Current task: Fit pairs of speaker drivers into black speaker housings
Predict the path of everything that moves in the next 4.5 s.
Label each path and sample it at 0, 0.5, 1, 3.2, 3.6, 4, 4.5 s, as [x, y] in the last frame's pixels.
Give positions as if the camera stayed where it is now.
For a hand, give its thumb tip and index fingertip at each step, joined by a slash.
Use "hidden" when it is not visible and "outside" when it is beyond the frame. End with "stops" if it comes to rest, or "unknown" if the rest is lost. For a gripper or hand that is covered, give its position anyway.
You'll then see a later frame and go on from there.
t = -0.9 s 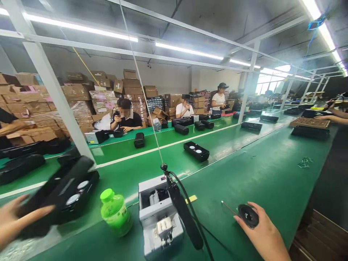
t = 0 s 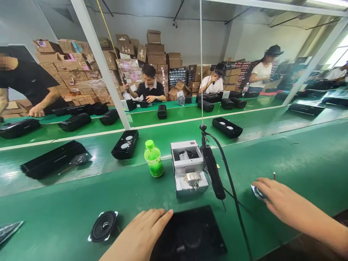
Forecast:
flat black speaker housing panel: [186, 236] [192, 243] stops
round speaker driver with red wire: hidden hidden hidden hidden [193, 242] [201, 235] [202, 235]
round speaker driver with red wire: [104, 226] [104, 226] [108, 230] outside [117, 251] [179, 243] [182, 245]
left hand: [153, 258]/[175, 213] [137, 236]/[137, 198] [115, 235]/[116, 212] outside/[110, 248] outside/[121, 233] [173, 256]/[177, 245] outside/[177, 243]

